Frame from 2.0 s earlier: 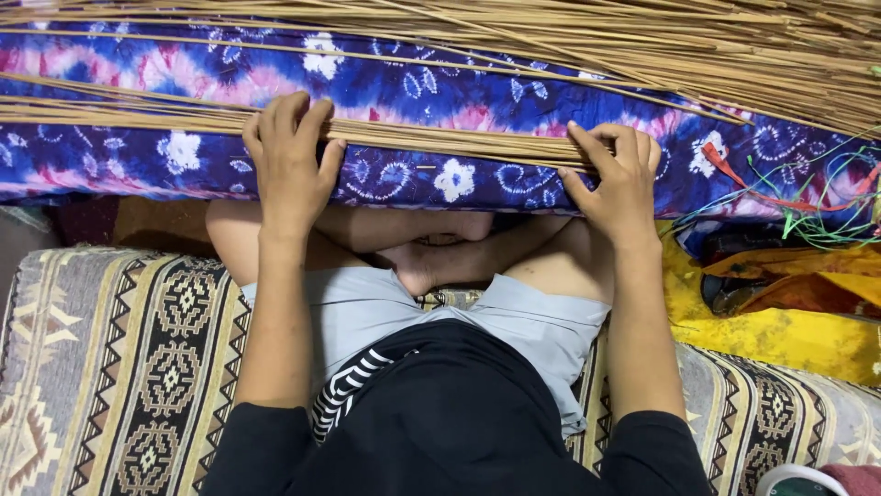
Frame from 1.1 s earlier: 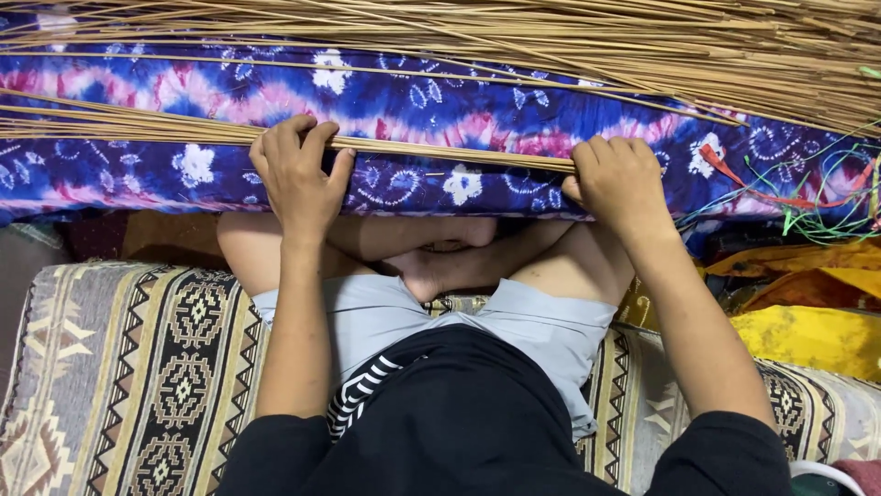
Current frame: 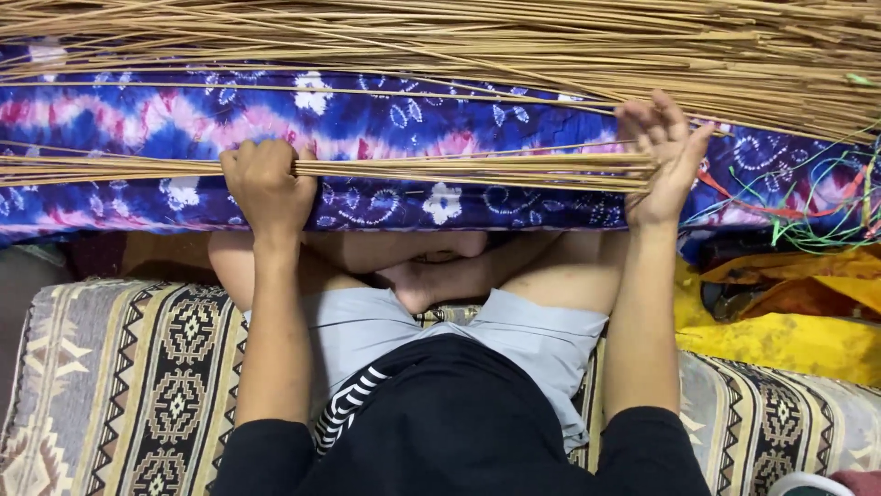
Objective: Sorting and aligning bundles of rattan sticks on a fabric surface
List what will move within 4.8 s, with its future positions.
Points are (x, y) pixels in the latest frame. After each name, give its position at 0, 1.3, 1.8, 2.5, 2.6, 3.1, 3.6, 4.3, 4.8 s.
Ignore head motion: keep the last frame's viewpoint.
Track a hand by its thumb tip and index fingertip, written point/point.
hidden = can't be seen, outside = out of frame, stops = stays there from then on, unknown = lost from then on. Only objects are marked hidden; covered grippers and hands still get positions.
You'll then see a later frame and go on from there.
small bundle of rattan sticks: (317, 168) (333, 158) (333, 170) (331, 179) (330, 175) (324, 180) (321, 182) (307, 179) (301, 180)
left hand: (303, 149)/(290, 171) (376, 142)/(368, 155) (392, 160)/(383, 172) (339, 156)/(319, 173) (331, 154)/(316, 170) (339, 156)/(328, 177) (337, 158)/(322, 175) stops
right hand: (716, 132)/(657, 93) (698, 135)/(674, 93) (688, 134)/(687, 101) (716, 145)/(687, 116) (697, 136)/(676, 110) (722, 150)/(686, 114) (672, 144)/(613, 127) (613, 158)/(634, 120) (627, 136)/(634, 121)

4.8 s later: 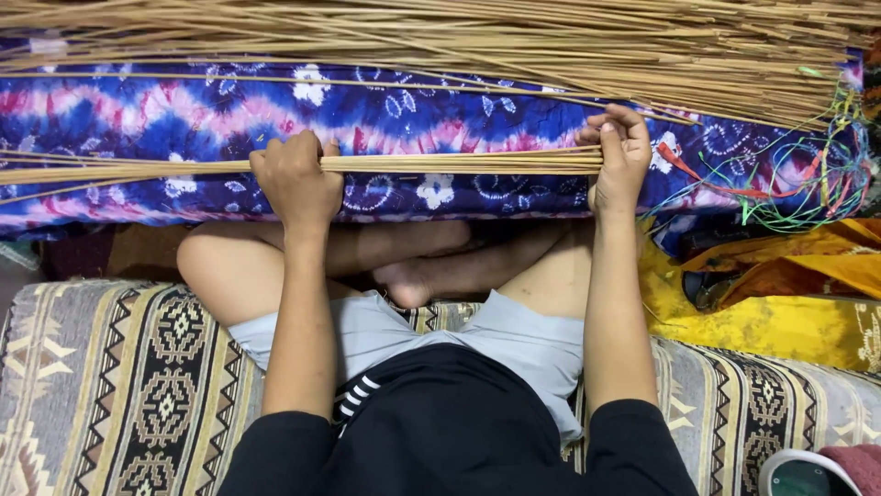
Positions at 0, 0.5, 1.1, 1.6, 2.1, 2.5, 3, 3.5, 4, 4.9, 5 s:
small bundle of rattan sticks: (300, 164) (287, 165) (279, 161) (283, 162) (309, 159) (310, 157) (316, 158) stops
left hand: (333, 144)/(317, 158) (331, 144)/(311, 159) (302, 166)/(306, 156) (310, 140)/(303, 153) (317, 138)/(309, 158) (325, 141)/(309, 152) (320, 149)/(300, 153) (432, 160)/(421, 153) (459, 162)/(450, 143) (426, 123)/(431, 157) (412, 141)/(402, 142)
right hand: (607, 122)/(613, 108) (598, 128)/(594, 116) (601, 83)/(585, 56) (600, 48)/(577, 43) (664, 81)/(633, 60) (577, 117)/(558, 130) (529, 161)/(548, 143) (527, 165)/(551, 151) (535, 167)/(554, 147) (525, 162)/(547, 151) (524, 161)/(545, 150)

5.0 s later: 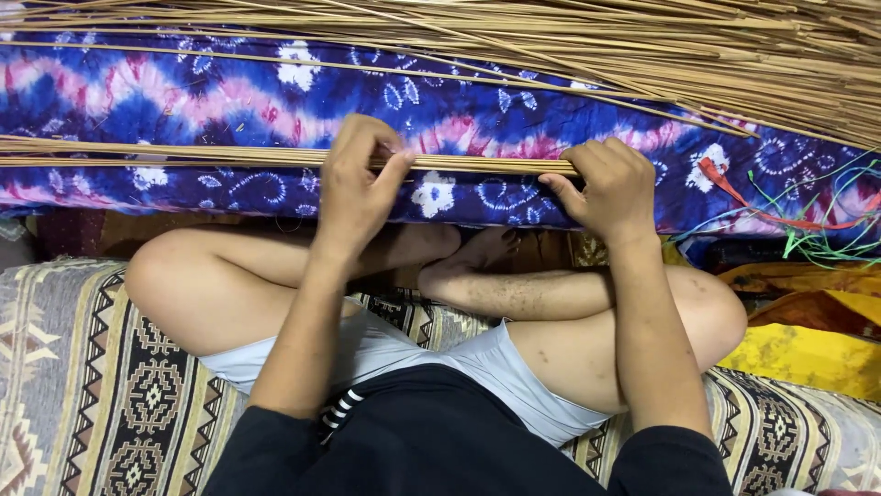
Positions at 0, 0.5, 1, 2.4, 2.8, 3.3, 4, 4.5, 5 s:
small bundle of rattan sticks: (303, 157) (300, 161) (316, 173) (301, 168) (307, 165) (288, 155) stops
single rattan stick: (332, 65) (332, 65) (332, 65) (332, 65) (332, 65) (332, 65) (334, 81) (306, 207) (272, 238)
left hand: (410, 150)/(398, 152) (367, 170)/(335, 161) (347, 186)/(329, 176) (256, 141)/(242, 167) (324, 171)/(291, 169) (341, 129)/(322, 101) (340, 82)/(320, 82) (413, 225)/(397, 232) (404, 246)/(382, 260)
right hand: (540, 174)/(566, 162) (546, 172)/(567, 153) (538, 180)/(573, 176) (565, 165)/(583, 183) (531, 187)/(557, 166) (546, 155)/(561, 129) (574, 105)/(570, 100) (453, 227)/(460, 226) (474, 254)/(489, 254)

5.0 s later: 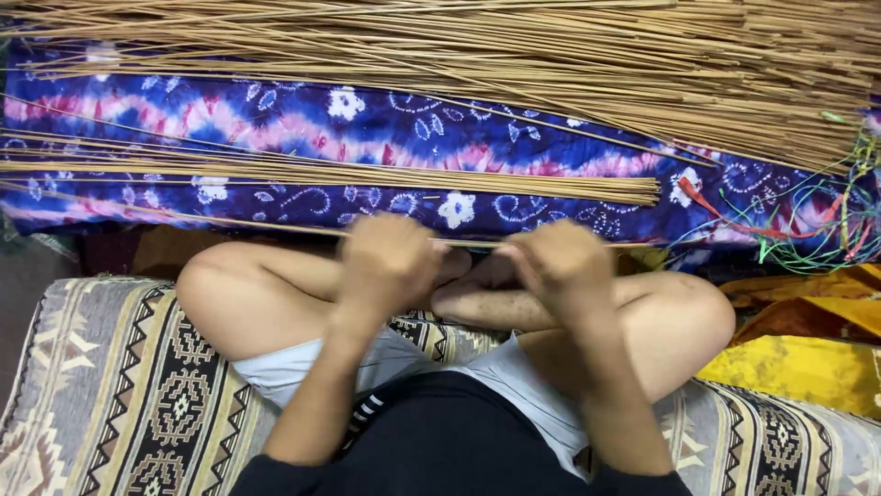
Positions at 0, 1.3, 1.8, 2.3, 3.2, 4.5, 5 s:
single rattan stick: (330, 231) (348, 218) (358, 228) (343, 216) (343, 207) (388, 208) (459, 189)
left hand: (441, 239)/(421, 252) (390, 218)/(366, 223) (410, 230)/(398, 236) (393, 218)/(383, 222) (406, 210)/(392, 222) (397, 215)/(384, 227) (349, 197)/(335, 205)
right hand: (498, 248)/(511, 248) (536, 226)/(538, 226) (497, 229)/(498, 225) (511, 219)/(509, 218) (537, 229)/(531, 219) (562, 206)/(559, 206) (573, 207)/(574, 208)

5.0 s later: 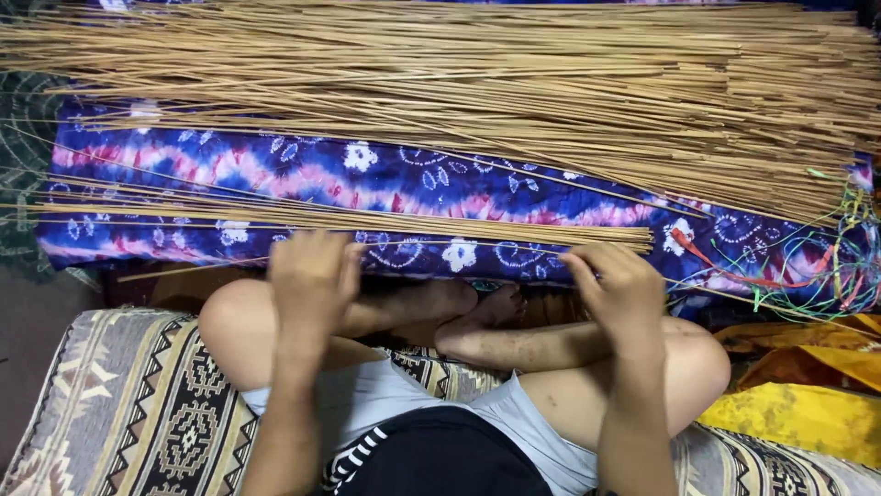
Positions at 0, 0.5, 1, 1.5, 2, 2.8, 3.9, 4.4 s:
single rattan stick: (461, 241) (415, 240) (339, 272) (353, 266) (382, 276) hidden hidden hidden
left hand: (360, 246)/(346, 253) (313, 248)/(300, 263) (350, 270)/(332, 278) (349, 269)/(324, 273) (371, 283)/(349, 270) (377, 224)/(368, 222) (383, 227)/(375, 205) (385, 226)/(374, 206)
right hand: (567, 258)/(569, 259) (557, 263)/(549, 262) (520, 279)/(513, 274) (554, 287)/(551, 281) (554, 280)/(551, 277) (551, 233)/(549, 228) (588, 244)/(592, 217) (579, 258)/(598, 241)

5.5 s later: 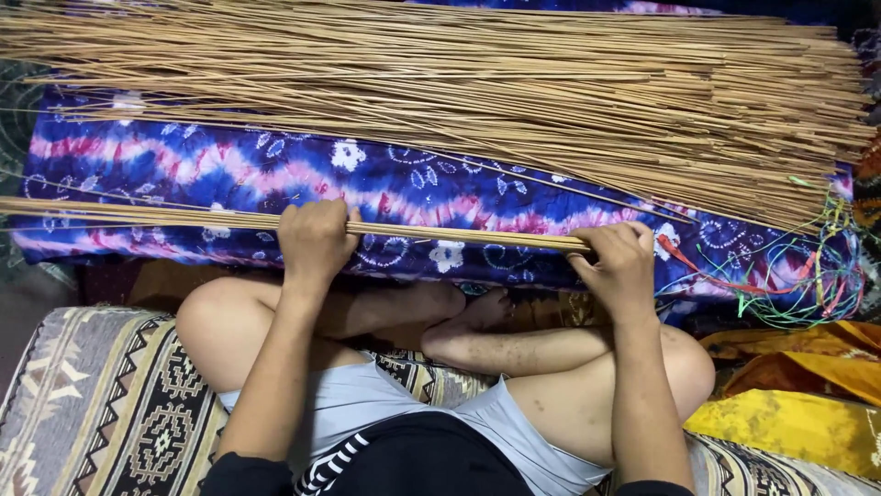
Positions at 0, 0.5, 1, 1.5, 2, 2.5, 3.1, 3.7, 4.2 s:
small bundle of rattan sticks: (319, 225) (329, 228) (332, 226) (323, 223) (320, 233) (311, 240) (320, 243) (315, 242) (317, 226)
left hand: (354, 212)/(338, 227) (364, 215)/(355, 231) (365, 216)/(358, 230) (400, 209)/(388, 227) (383, 229)/(368, 236) (370, 228)/(359, 247) (395, 240)/(376, 238) (370, 231)/(356, 241) (409, 248)/(377, 234)
right hand: (572, 252)/(575, 237) (667, 219)/(658, 197) (664, 221)/(618, 193) (591, 223)/(566, 226) (596, 234)/(585, 250) (638, 230)/(604, 218) (670, 224)/(649, 232) (597, 225)/(577, 217) (589, 227)/(581, 235)

